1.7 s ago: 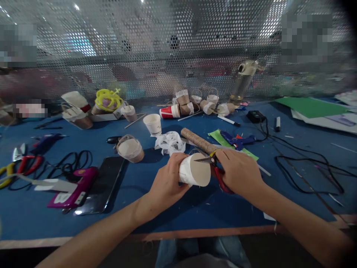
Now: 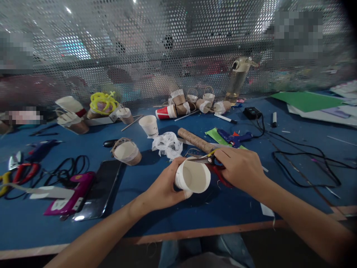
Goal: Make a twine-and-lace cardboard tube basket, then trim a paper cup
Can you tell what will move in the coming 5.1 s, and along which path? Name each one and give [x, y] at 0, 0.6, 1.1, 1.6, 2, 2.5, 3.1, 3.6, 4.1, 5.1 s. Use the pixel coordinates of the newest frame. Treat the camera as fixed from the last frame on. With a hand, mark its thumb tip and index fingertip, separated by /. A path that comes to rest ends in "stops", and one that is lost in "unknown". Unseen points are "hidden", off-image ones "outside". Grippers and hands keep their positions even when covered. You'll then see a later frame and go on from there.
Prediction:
white printed paper cup: [193, 176] [195, 183] [194, 186] [195, 192] [195, 194] [195, 197] [195, 200] [196, 200] [200, 193] [195, 178]
scissors with red and yellow handles: [212, 161] [213, 164] [213, 167] [213, 172] [213, 173] [212, 175] [211, 176] [211, 176] [218, 170] [213, 165]
left hand: [192, 191]/[192, 162] [195, 202]/[195, 165] [191, 210]/[198, 171] [193, 215]/[201, 178] [190, 223]/[203, 180] [189, 235]/[204, 187] [188, 240]/[203, 197] [187, 242]/[203, 193] [193, 230]/[207, 182] [198, 199]/[197, 164]
right hand: [220, 159]/[218, 160] [221, 161]/[218, 161] [220, 164]/[218, 165] [219, 168]/[215, 165] [220, 169]/[214, 166] [222, 170]/[214, 169] [220, 170]/[213, 171] [217, 172]/[213, 173] [206, 174]/[210, 181] [222, 164]/[213, 160]

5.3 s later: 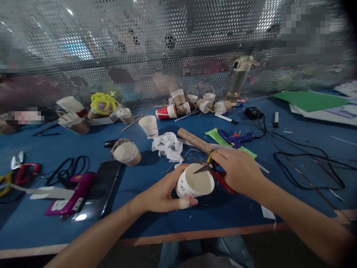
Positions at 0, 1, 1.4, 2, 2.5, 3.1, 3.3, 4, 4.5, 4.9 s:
white printed paper cup: [195, 182] [195, 188] [196, 191] [197, 199] [196, 206] [196, 214] [196, 215] [196, 217] [196, 217] [189, 169]
scissors with red and yellow handles: [213, 167] [212, 169] [212, 171] [212, 175] [210, 179] [209, 182] [208, 184] [207, 186] [207, 185] [223, 161]
left hand: [196, 204]/[199, 168] [193, 214]/[203, 173] [192, 220]/[204, 179] [190, 234]/[200, 205] [187, 252]/[198, 219] [180, 261]/[203, 220] [179, 266]/[204, 222] [177, 264]/[199, 224] [175, 266]/[206, 221] [198, 187]/[188, 158]
right hand: [224, 166]/[214, 162] [226, 168]/[216, 165] [226, 169]/[216, 167] [220, 170]/[215, 171] [218, 172]/[212, 172] [217, 174]/[211, 175] [216, 174]/[210, 176] [215, 177]/[209, 179] [213, 180]/[210, 182] [208, 163]/[210, 169]

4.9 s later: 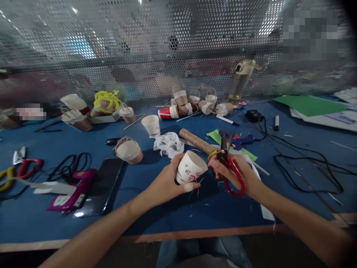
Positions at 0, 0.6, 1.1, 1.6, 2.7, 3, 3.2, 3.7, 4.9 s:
white printed paper cup: [191, 168] [190, 172] [188, 164] [173, 152] [203, 157] [209, 150] [209, 151] [211, 147] [174, 188]
scissors with red and yellow handles: [225, 161] [216, 164] [214, 165] [217, 165] [222, 150] [232, 147] [234, 146] [239, 142] [212, 166]
left hand: [199, 186]/[190, 158] [189, 169]/[195, 161] [195, 177]/[186, 157] [172, 154]/[170, 144] [187, 174]/[192, 163] [192, 197]/[211, 203] [191, 195]/[196, 198] [156, 222]/[171, 217] [177, 204]/[183, 173]
right hand: [210, 162]/[212, 169] [207, 176]/[209, 167] [205, 169]/[205, 167] [210, 164]/[214, 165] [214, 155]/[219, 155] [223, 146]/[227, 149] [222, 147]/[228, 150] [225, 144]/[230, 149] [213, 171]/[211, 167]

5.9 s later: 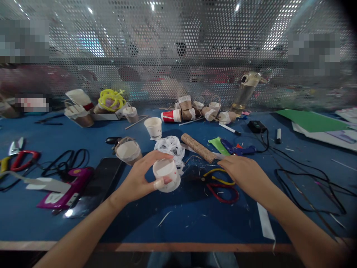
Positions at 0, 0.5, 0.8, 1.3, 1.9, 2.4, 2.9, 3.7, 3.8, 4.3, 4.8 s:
white printed paper cup: [167, 175] [150, 168] [152, 171] [171, 168] [178, 155] stops
blue hot glue gun: [238, 150] [238, 150] [238, 150] [238, 150] [238, 150] [238, 150] [238, 150] [235, 153] [242, 151] [254, 141] [239, 170]
strand of twine: hidden hidden hidden [192, 180] [228, 175] [204, 172] [201, 177] [194, 173] [193, 173] [192, 172] [194, 169]
left hand: [170, 177]/[172, 160] [144, 167]/[149, 149] [145, 170]/[150, 151] [173, 172]/[172, 156] [181, 167]/[192, 159] [200, 178]/[204, 184] [201, 178]/[206, 178] [193, 170]/[195, 181] [192, 170]/[194, 179] stops
right hand: [233, 168]/[220, 167] [189, 172]/[182, 166] [167, 176]/[167, 177] [198, 190]/[196, 192] [228, 179]/[227, 183] [212, 169]/[198, 171] [202, 180]/[198, 156] [246, 157]/[237, 149] [249, 154]/[242, 148] [245, 144]/[246, 142] [224, 168]/[232, 178]

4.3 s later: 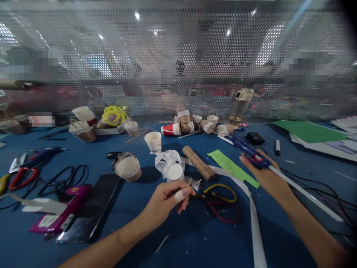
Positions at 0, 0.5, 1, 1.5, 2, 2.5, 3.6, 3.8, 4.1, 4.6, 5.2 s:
blue hot glue gun: [252, 155] [238, 187] [237, 193] [237, 194] [236, 194] [236, 194] [238, 194] [238, 194] [238, 194] [242, 192] [240, 194]
right hand: [243, 158]/[244, 156] [223, 185]/[232, 196] [225, 192]/[238, 198] [225, 191]/[239, 197] [224, 190]/[240, 197] [224, 189]/[240, 197] [224, 191]/[237, 199] [225, 191]/[237, 199] [225, 191]/[237, 199] [228, 190]/[240, 197] [226, 191]/[236, 199]

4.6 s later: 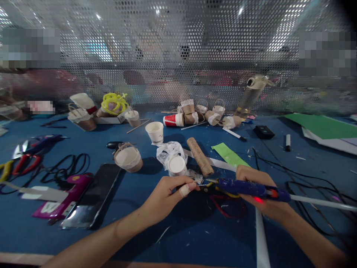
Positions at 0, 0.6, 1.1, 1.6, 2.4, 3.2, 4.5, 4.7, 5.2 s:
blue hot glue gun: [250, 189] [248, 191] [248, 191] [248, 193] [274, 193] [253, 191] stops
strand of twine: [199, 185] [200, 186] [200, 187] [200, 187] [201, 187] [196, 179] stops
right hand: [234, 186]/[248, 194] [233, 187]/[243, 196] [233, 188]/[243, 196] [233, 192]/[245, 197] [248, 191]/[256, 199] [235, 188]/[252, 196] [235, 187]/[255, 195] [235, 187]/[255, 196] [236, 188]/[252, 197]

